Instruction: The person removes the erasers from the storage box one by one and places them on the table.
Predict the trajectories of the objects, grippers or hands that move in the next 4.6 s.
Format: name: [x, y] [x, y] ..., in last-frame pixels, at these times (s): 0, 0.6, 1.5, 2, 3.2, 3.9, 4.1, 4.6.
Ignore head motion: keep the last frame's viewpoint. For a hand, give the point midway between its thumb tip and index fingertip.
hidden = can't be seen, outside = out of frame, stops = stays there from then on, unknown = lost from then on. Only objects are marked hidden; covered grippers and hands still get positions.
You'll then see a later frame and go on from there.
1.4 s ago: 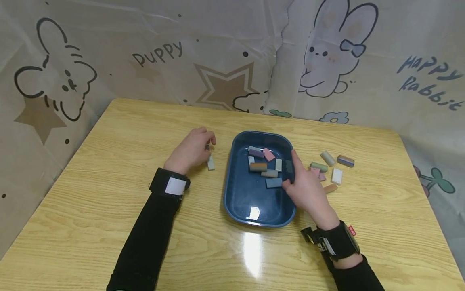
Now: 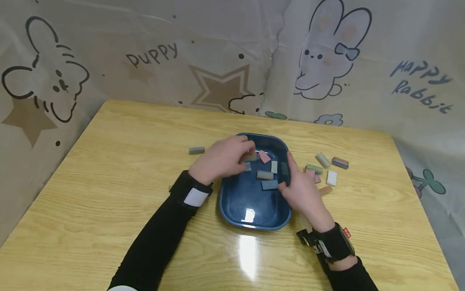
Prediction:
brown eraser: [249, 158] [218, 149] [216, 150] stops
purple and gray eraser: [252, 155] [252, 155] [252, 155] hidden [238, 130] [219, 134] [219, 135] [217, 136]
left hand: [242, 160] [212, 150] [266, 139] [261, 158] [234, 135] [213, 134] [214, 132] [263, 147]

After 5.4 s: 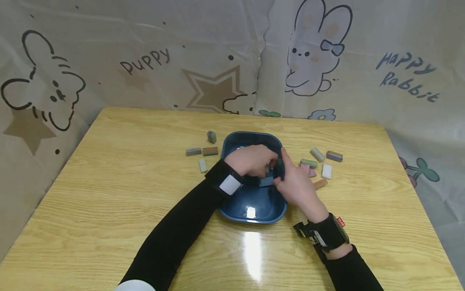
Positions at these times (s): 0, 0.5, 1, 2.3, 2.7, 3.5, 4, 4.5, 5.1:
gray-beige eraser: [263, 172] [219, 147] [192, 166] [188, 168] stops
wide blue eraser: [266, 182] [266, 182] [266, 182] [266, 183] [271, 176] [210, 174] [207, 183] [203, 186] [203, 186]
left hand: [260, 169] [216, 153] [190, 167] [265, 179] [264, 177] [206, 176] [204, 181] [245, 149] [266, 167]

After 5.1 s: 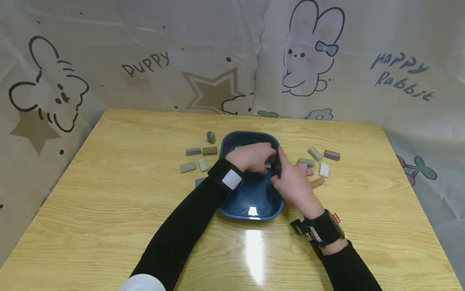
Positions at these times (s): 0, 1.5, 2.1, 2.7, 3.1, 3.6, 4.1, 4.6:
pale green eraser: [268, 164] [195, 175] [186, 182] stops
pink eraser: [257, 153] [257, 153] [257, 153] [256, 154] [255, 155] [255, 156] [176, 165] [172, 169]
left hand: [264, 166] [193, 175] [191, 169] [258, 153] [259, 161] [247, 161] [180, 167] [167, 173]

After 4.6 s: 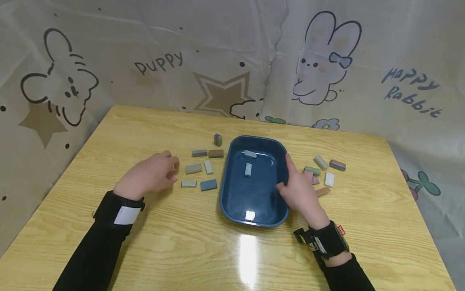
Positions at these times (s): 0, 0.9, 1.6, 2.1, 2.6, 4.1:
pink eraser: [180, 170] [172, 177] stops
light blue eraser: [250, 154] hidden hidden [240, 142] hidden [178, 155]
left hand: [174, 173] [264, 158] [257, 160] [234, 145] [183, 148] [254, 169]

